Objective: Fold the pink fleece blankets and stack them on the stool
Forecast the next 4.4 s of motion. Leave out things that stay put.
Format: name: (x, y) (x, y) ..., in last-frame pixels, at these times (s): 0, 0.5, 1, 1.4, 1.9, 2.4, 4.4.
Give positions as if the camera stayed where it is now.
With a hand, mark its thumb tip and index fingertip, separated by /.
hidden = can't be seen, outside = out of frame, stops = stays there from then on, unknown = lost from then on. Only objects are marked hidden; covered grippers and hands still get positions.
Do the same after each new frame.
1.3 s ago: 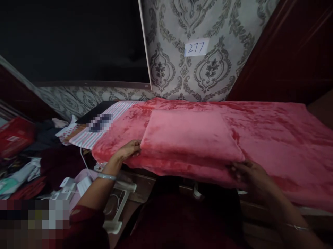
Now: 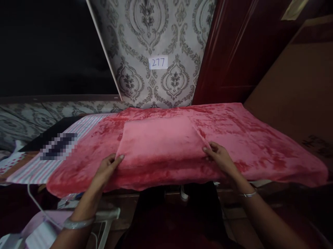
folded pink fleece blanket: (160, 142) (161, 144) (161, 149) (161, 151) (163, 149) (162, 149) (164, 136)
left hand: (125, 155)/(124, 159) (128, 142)/(124, 135) (154, 126)/(146, 121) (154, 128)/(146, 123) (148, 129)/(139, 124) (140, 133)/(133, 127) unknown
right hand: (201, 148)/(203, 147) (198, 136)/(198, 127) (166, 126)/(167, 120) (166, 128)/(168, 122) (172, 128)/(172, 122) (177, 129)/(179, 124) (194, 136)/(196, 129)

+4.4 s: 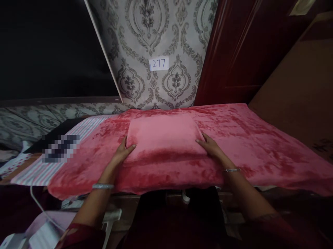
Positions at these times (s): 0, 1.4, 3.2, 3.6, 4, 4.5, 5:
folded pink fleece blanket: (164, 138) (165, 139) (165, 145) (165, 151) (163, 150) (165, 154) (166, 152)
right hand: (196, 138)/(197, 131) (180, 134)/(180, 124) (202, 142)/(202, 132) (198, 136)/(199, 126) (173, 131)/(173, 125) (174, 133)/(174, 127) (180, 130)/(181, 125)

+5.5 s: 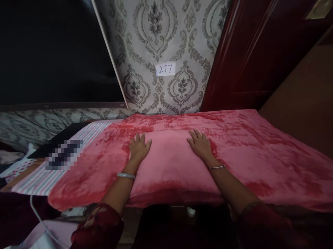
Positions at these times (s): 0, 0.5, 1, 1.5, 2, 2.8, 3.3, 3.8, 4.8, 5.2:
left hand: (149, 141)/(143, 135) (170, 148)/(165, 135) (174, 155)/(170, 143) (174, 173)/(171, 158) unknown
right hand: (189, 138)/(189, 132) (177, 141)/(175, 132) (175, 147)/(173, 138) (177, 172)/(176, 156) (177, 173)/(176, 158) (201, 180)/(198, 165) (193, 160)/(190, 147) (174, 143)/(175, 133) (206, 149)/(207, 141) (203, 150)/(204, 139)

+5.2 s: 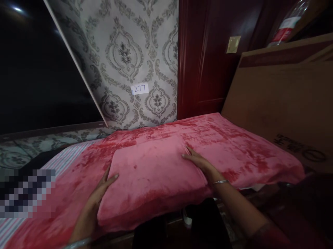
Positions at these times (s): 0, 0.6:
folded pink fleece blanket: (151, 176) (157, 165)
left hand: (120, 171)/(113, 162) (126, 163)/(120, 153)
right hand: (182, 155)/(183, 145) (192, 150)/(188, 142)

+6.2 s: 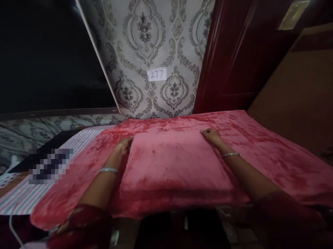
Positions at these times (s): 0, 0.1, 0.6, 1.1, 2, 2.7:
right hand: (201, 131)/(202, 136) (203, 135)/(204, 139) (223, 181)/(224, 181) (226, 182)/(228, 182) (198, 168)/(198, 150) (185, 170)/(185, 154)

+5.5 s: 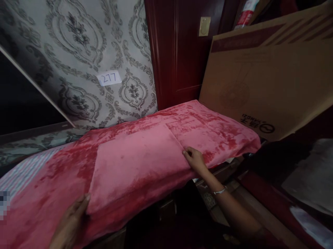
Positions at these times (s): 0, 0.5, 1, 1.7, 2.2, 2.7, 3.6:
folded pink fleece blanket: (136, 163) (138, 161) (143, 161) (143, 163) (141, 161) (140, 164) (140, 164)
right hand: (184, 151)/(185, 154) (173, 141)/(176, 144) (168, 151)/(166, 140) (190, 164)/(191, 160) (192, 163)/(192, 164) (188, 163)/(187, 155) (145, 165)/(137, 159)

